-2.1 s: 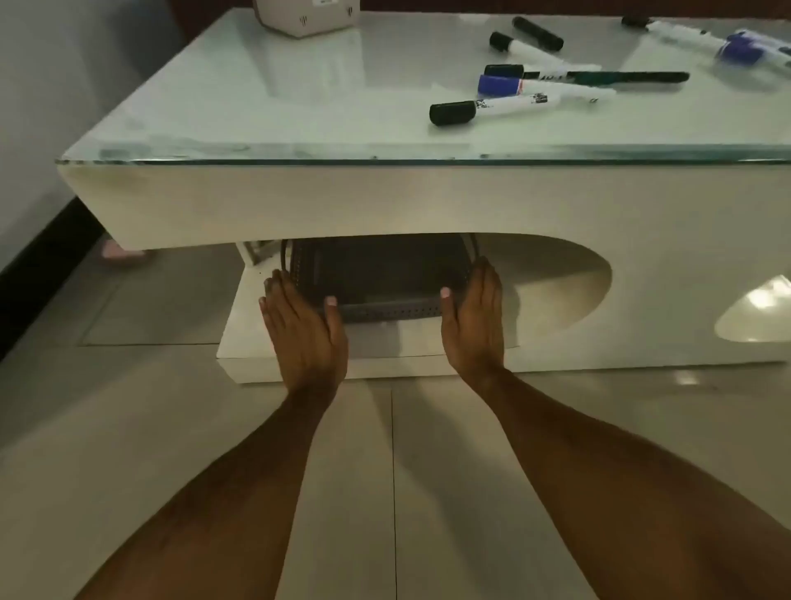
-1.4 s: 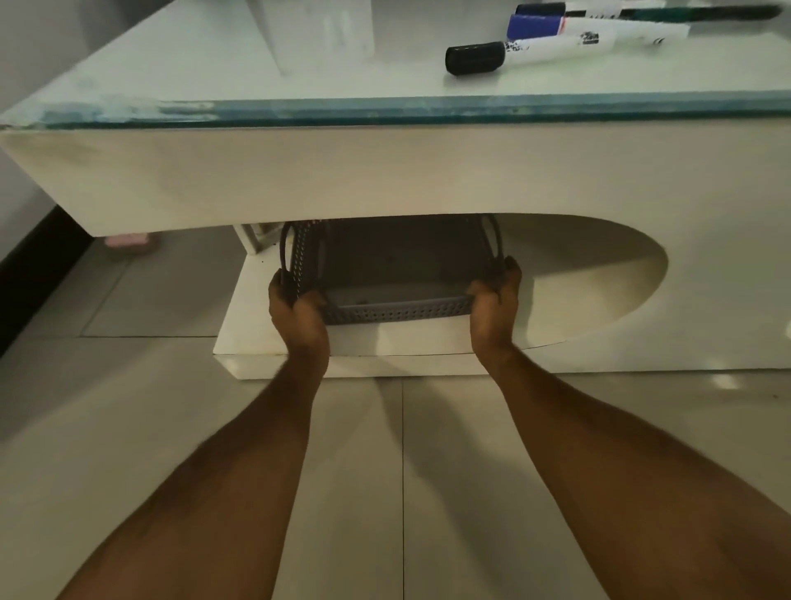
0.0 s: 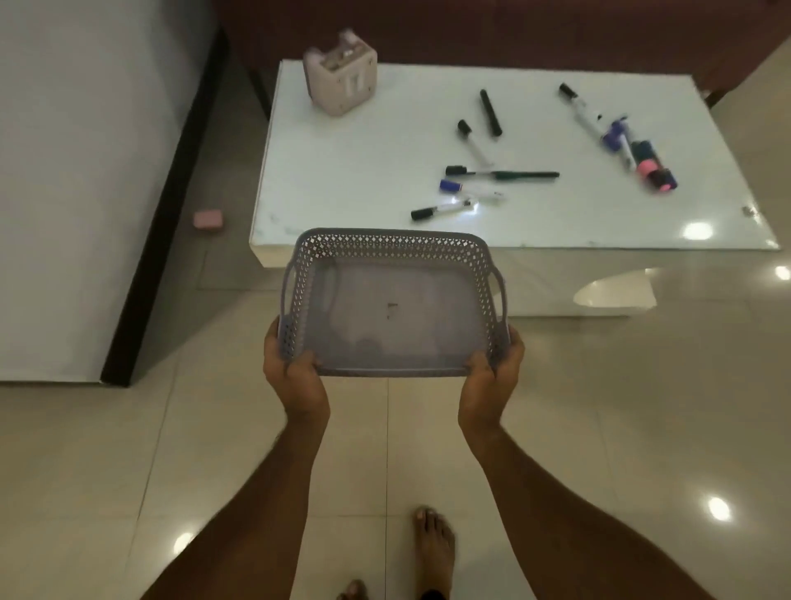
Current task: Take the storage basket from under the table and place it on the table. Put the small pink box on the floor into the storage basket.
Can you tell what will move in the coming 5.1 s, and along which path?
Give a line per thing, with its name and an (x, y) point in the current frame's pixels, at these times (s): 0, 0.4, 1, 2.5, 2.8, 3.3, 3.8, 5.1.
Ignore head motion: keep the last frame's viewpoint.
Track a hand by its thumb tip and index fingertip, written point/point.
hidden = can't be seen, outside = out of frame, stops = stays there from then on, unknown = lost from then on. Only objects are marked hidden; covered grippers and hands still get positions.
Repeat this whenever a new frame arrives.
gray perforated storage basket: (392, 303) (357, 195) (347, 129) (355, 136) stops
small pink box: (208, 219) (208, 219) (208, 219) (208, 219) (208, 219) (208, 219) (208, 219) (182, 70)
left hand: (316, 358)/(297, 315) (280, 247)/(256, 212) (286, 159)/(268, 136) (283, 139)/(262, 122) (277, 98)/(247, 72) (162, 98)/(131, 73) (187, 190)/(172, 172) (175, 66)/(169, 65)
right hand: (474, 354)/(499, 324) (439, 232)/(462, 202) (409, 155)/(433, 133) (413, 131)/(446, 104) (355, 95)/(385, 56) (179, 89)/(193, 49) (194, 187)/(206, 162) (188, 59)/(195, 54)

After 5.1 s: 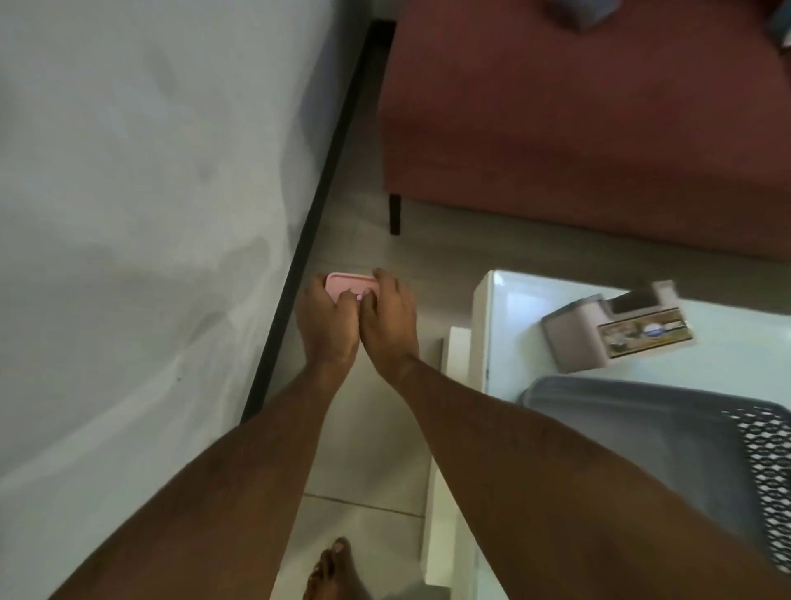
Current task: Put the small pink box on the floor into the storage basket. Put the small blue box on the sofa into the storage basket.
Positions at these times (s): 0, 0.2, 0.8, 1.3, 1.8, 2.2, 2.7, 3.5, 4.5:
small pink box: (351, 288) (407, 280) (639, 437) (585, 429) (591, 427) stops
left hand: (343, 288)/(332, 276) (396, 281)/(375, 265) (623, 433)/(596, 404) (592, 442)/(550, 411) (590, 345)/(556, 266) outside outside outside outside
right hand: (370, 290)/(375, 269) (436, 282)/(434, 258) (676, 434)/(663, 410) (614, 434)/(599, 422) (689, 355)/(721, 296) outside outside outside outside

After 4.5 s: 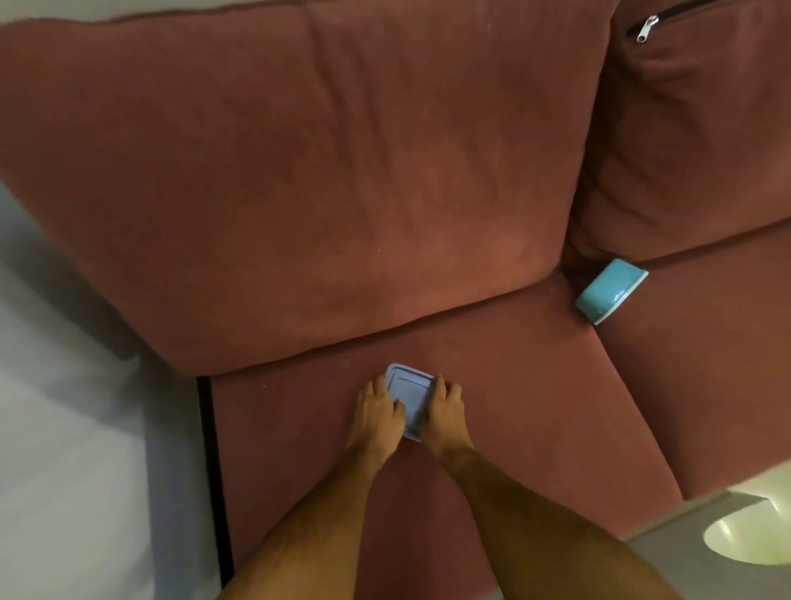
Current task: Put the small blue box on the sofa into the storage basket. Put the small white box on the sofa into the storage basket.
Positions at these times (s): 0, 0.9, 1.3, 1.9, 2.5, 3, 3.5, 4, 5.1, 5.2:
small square blue box: (409, 398) (401, 508) outside outside outside outside outside outside stops
left hand: (397, 398)/(380, 373) (381, 513)/(360, 468) outside/(400, 589) outside outside outside outside outside (609, 455)/(587, 391) (614, 404)/(593, 349)
right hand: (423, 415)/(445, 378) (419, 539)/(455, 477) outside outside outside outside outside outside (710, 480)/(740, 420) (708, 429)/(731, 374)

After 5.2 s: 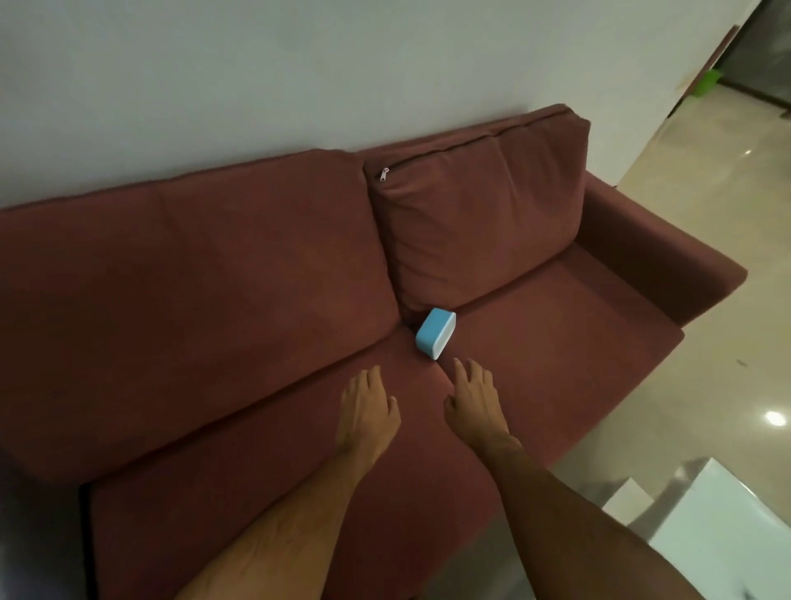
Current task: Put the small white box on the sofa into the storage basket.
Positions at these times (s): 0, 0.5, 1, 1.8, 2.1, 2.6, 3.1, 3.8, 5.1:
turquoise box with white lid: (435, 334) (435, 334) (436, 332) (376, 350) (320, 454) outside outside outside outside
left hand: (390, 394)/(374, 362) (434, 339)/(412, 322) (439, 344)/(415, 332) (356, 343)/(356, 344) (293, 445)/(299, 440) outside outside outside outside
right hand: (454, 396)/(460, 358) (462, 324)/(466, 308) (455, 325)/(450, 316) (400, 335)/(391, 330) (347, 443)/(336, 434) outside outside outside outside

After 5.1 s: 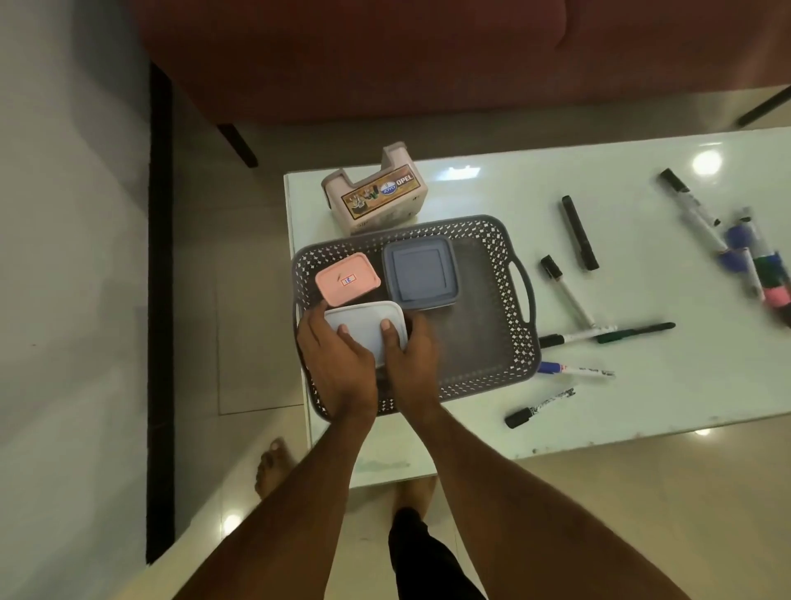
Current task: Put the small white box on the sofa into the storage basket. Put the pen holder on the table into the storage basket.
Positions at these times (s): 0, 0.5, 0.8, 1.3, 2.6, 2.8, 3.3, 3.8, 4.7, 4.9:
pale pink pen holder: (376, 190) (376, 190) (376, 190) (378, 195) (467, 255) (471, 303) (465, 338) stops
left hand: (340, 324)/(323, 305) (354, 304)/(327, 287) (354, 220)/(319, 202) (314, 167)/(334, 185) (441, 278)/(425, 226) (444, 319)/(431, 275) (447, 352)/(423, 313) (441, 351)/(417, 311) (443, 351)/(413, 321) (493, 329)/(460, 298)
right hand: (386, 317)/(399, 314) (420, 298)/(431, 292) (446, 208)/(458, 194) (406, 138)/(406, 155) (527, 240)/(521, 220) (530, 286)/(524, 266) (519, 327)/(505, 310) (513, 327)/(503, 307) (513, 321)/(508, 307) (552, 302)/(548, 287)

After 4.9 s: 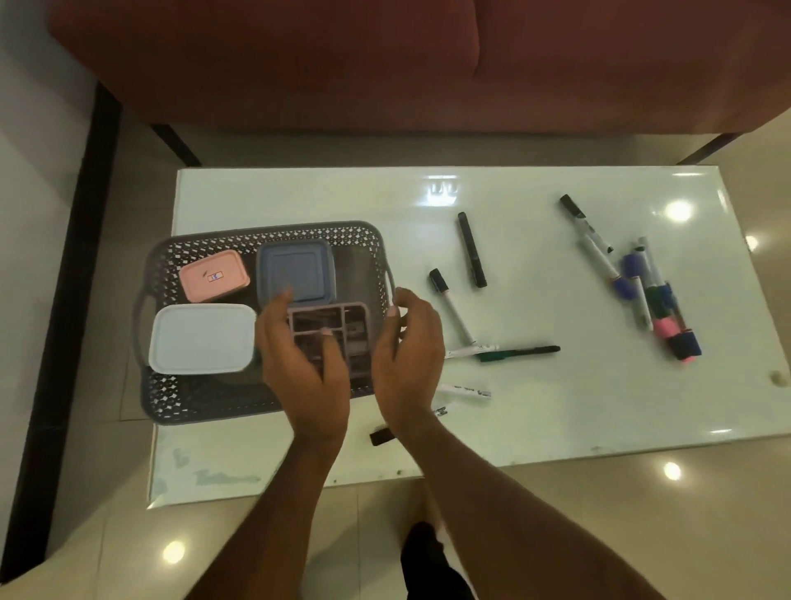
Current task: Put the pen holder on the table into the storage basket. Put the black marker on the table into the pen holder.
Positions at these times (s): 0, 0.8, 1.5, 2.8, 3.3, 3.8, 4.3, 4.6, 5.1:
all-black marker: (472, 249) (471, 240) (603, 259) (520, 231) (404, 285) (393, 302) (367, 317) stops
white marker with black cap: (451, 306) (447, 287) (514, 336) (412, 284) (233, 311) (242, 321) (260, 322) stops
dark green pen: (519, 353) (519, 353) (538, 346) (436, 255) (235, 279) (233, 308) (253, 309) stops
white marker with blue cap: (608, 268) (608, 268) hidden (511, 227) (384, 286) (380, 299) (365, 302) (361, 300) (364, 296)
left hand: (321, 329)/(287, 294) (455, 280)/(435, 280) (539, 359)/(516, 329) (424, 284)/(426, 240) (260, 288)/(260, 279) (273, 317)/(258, 290) (279, 312)/(275, 298) (280, 306)/(275, 293) (278, 306)/(267, 290)
right hand: (396, 307)/(399, 293) (473, 251)/(479, 246) (607, 280)/(614, 269) (504, 247)/(509, 221) (377, 284)/(385, 266) (370, 299)/(385, 280) (356, 309)/(365, 288) (353, 302)/(357, 285) (346, 300)/(364, 280)

